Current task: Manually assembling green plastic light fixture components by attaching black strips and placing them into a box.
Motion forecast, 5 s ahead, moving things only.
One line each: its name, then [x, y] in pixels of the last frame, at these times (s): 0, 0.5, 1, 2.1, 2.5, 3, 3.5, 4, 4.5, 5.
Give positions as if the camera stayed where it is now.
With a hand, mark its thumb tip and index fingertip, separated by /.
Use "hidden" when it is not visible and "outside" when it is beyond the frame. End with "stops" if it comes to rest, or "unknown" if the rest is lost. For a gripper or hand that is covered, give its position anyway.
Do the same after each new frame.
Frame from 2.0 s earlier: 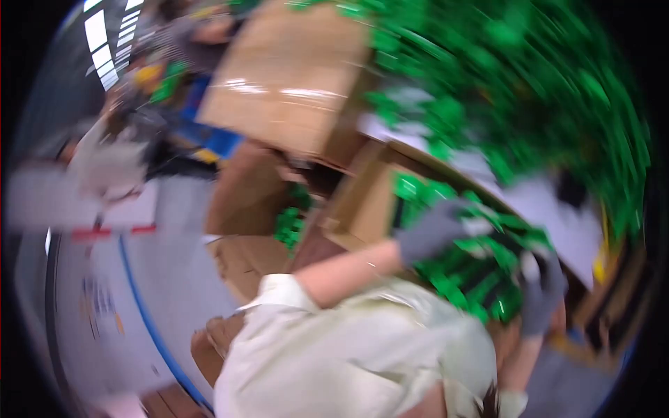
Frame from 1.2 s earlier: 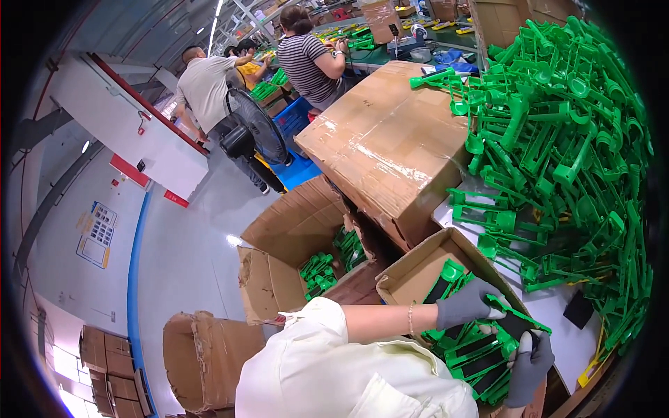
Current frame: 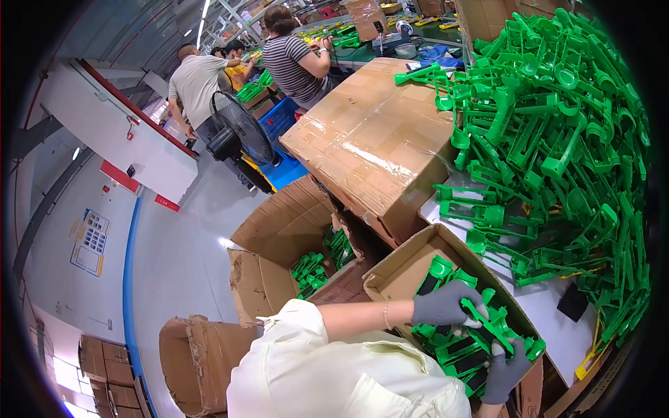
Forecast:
green plastic frame: [489, 328] [425, 291] [432, 295] stops
black strip: [486, 334] [422, 294] [431, 295] stops
green plastic frame: hidden hidden hidden hidden [522, 228] [518, 226] [521, 274] [501, 304] [504, 317] [500, 320]
black strip: hidden hidden hidden hidden [565, 307] [579, 323] [562, 333] [513, 316] [511, 322] [505, 326]
left hand: [478, 324]/[485, 319] [425, 276]/[427, 262] [451, 257]/[447, 244] [495, 248]/[503, 242] [488, 248]/[500, 231] [498, 250]/[504, 218] [486, 279]/[493, 266] [484, 294]/[494, 286] [486, 304]/[498, 297] [487, 312]/[495, 306]
right hand: [495, 343]/[502, 343] [522, 340]/[529, 333] [580, 328]/[584, 321] [568, 325]/[572, 306] [567, 323]/[572, 311] [581, 319]/[594, 307] [575, 342]/[576, 339] [532, 323]/[535, 314] [530, 330]/[531, 321] [522, 332]/[524, 326]

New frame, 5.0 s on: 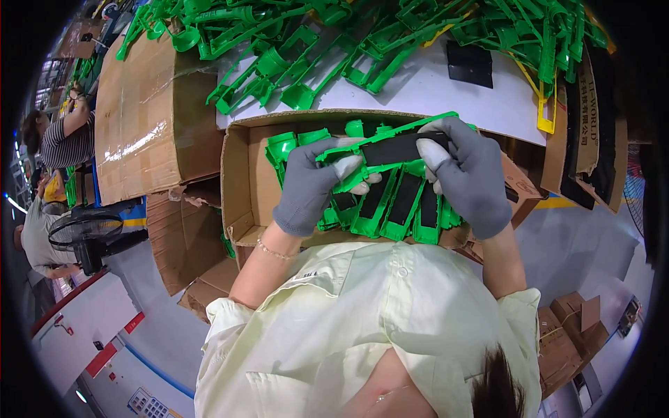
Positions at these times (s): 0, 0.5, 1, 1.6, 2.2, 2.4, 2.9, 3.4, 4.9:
green plastic frame: [387, 149] [364, 193] [237, 194] [266, 183] [266, 183] [266, 183] [266, 183] [266, 183] hidden
black strip: [399, 149] [373, 198] [242, 196] [269, 188] [269, 188] [269, 188] [269, 188] [269, 188] hidden
green plastic frame: [238, 84] [238, 84] [238, 84] [237, 78] [237, 73] [245, 92] [378, 141] [401, 136] [278, 184]
black strip: hidden hidden hidden hidden [469, 77] [479, 80] [400, 145] [408, 140] [281, 187]
left hand: [357, 159]/[363, 141] [343, 199]/[350, 180] [217, 190]/[220, 182] [282, 56]/[258, 63] [212, 105]/[207, 86] [219, 123]/[217, 98] [340, 153]/[352, 131] [379, 145]/[380, 131] [251, 98]/[251, 77]
right hand: [426, 144]/[422, 134] [403, 193]/[405, 184] [398, 199]/[401, 158] [464, 132]/[468, 114] [482, 86]/[487, 69] [484, 90]/[488, 81] [417, 146]/[423, 138] [420, 147]/[430, 132] [482, 85]/[484, 72]

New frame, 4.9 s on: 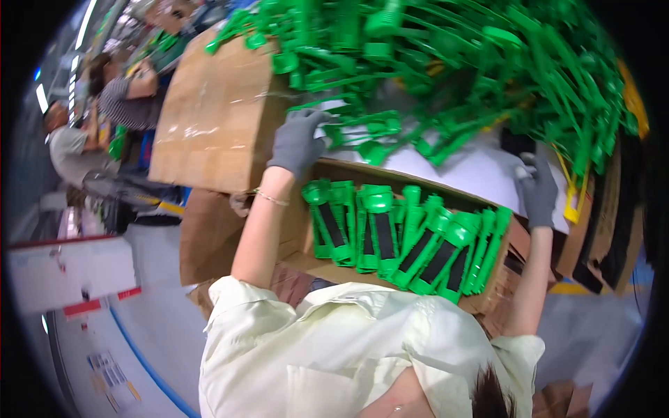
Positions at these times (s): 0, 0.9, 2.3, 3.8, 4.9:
green plastic frame: [361, 127] [360, 128] [428, 209] [315, 217] [315, 217]
black strip: hidden [518, 149] [435, 206] [317, 223] [317, 223]
green plastic frame: [323, 110] [323, 110] [323, 110] [322, 113] [402, 173]
left hand: [325, 137]/[328, 119] [339, 135]/[334, 124] [397, 201]/[406, 191] [289, 115]/[292, 99] [363, 185]/[369, 165]
right hand: [520, 168]/[524, 156] [524, 164]/[532, 143] [457, 206]/[461, 198] [515, 190]/[518, 182] [497, 162]/[508, 150]

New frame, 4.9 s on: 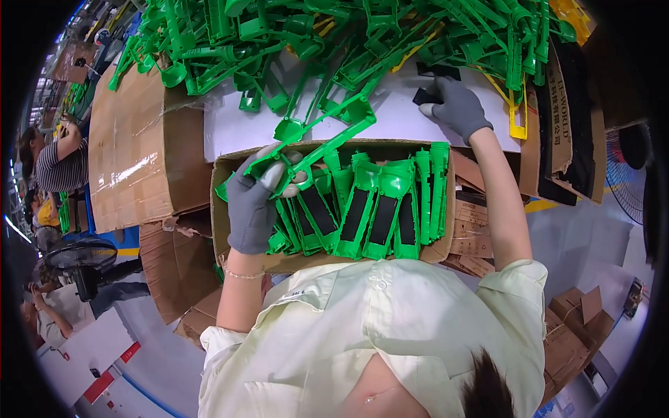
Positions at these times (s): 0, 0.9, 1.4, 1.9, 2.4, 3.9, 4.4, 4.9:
green plastic frame: [314, 141] [356, 166] [343, 175] [360, 168] [261, 228] [242, 215] stops
black strip: [429, 98] [369, 161] [343, 175] [354, 184] [262, 232] [244, 220] stops
green plastic frame: [301, 104] [301, 104] [301, 104] [301, 104] [301, 104] [344, 163] [354, 173] [357, 172]
black strip: hidden [437, 114] [437, 114] [437, 114] [437, 114] [381, 157] [361, 171] [364, 178]
left hand: [277, 167]/[280, 145] [319, 174]/[327, 155] [335, 176]/[340, 161] [336, 191]/[336, 181] [256, 212]/[248, 195] [306, 176]/[314, 156] [326, 182]/[334, 163] [335, 185]/[337, 169]
right hand: [425, 102]/[435, 87] [390, 150]/[390, 135] [376, 157]/[375, 151] [398, 163]/[399, 159] [413, 168]/[414, 148] [406, 147]/[405, 131] [387, 162]/[388, 156] [394, 158]/[420, 141]

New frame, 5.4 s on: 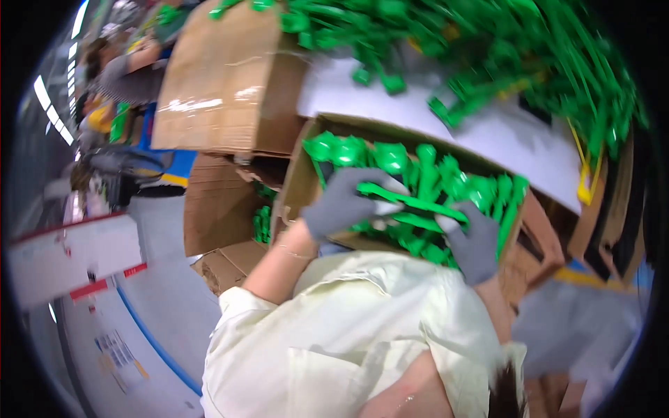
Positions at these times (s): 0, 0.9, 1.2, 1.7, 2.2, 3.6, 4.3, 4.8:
green plastic frame: [413, 207] [356, 186] [356, 186] hidden hidden hidden hidden hidden
black strip: [418, 212] [359, 193] [359, 193] hidden hidden hidden hidden hidden
green plastic frame: hidden hidden [505, 37] [497, 16] [454, 115] [468, 184] [430, 233] [452, 173]
black strip: [540, 116] [540, 116] [537, 116] [539, 117] [537, 128] [478, 188] [438, 238] hidden
left hand: [397, 209]/[404, 197] [451, 98]/[449, 79] [495, 76]/[484, 60] [495, 60]/[482, 49] [406, 116]/[404, 100] [437, 179]/[445, 165] [416, 229]/[423, 216] [420, 194]/[422, 183]
right hand: [443, 222]/[453, 214] [552, 137]/[555, 131] [553, 132]/[558, 126] [550, 133]/[555, 125] [540, 142]/[552, 138] [495, 192]/[499, 182] [455, 246]/[465, 237] [463, 200]/[472, 177]

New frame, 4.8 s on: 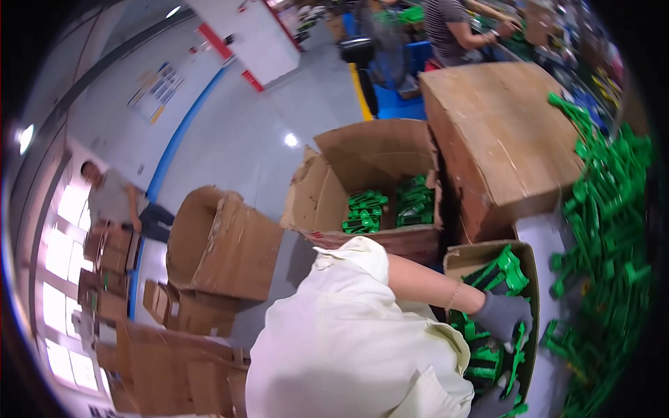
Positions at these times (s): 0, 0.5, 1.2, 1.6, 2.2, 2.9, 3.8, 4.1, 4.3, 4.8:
green plastic frame: [515, 361] [516, 343] hidden hidden hidden hidden hidden hidden hidden hidden
left hand: [507, 350]/[513, 347] [523, 326]/[530, 318] [506, 359]/[533, 341] [489, 376]/[520, 356] [486, 377]/[519, 358] [488, 375]/[518, 356] [496, 371]/[526, 351] [502, 365]/[529, 347] [510, 354]/[533, 336] [491, 374]/[522, 352]
right hand: [490, 377]/[506, 375] [502, 356]/[520, 350] [488, 374]/[522, 376] [486, 374]/[523, 376] [487, 374]/[522, 376] outside [497, 417]/outside [501, 417]/[507, 415] [505, 415]/[509, 412] [513, 412]/[514, 407]

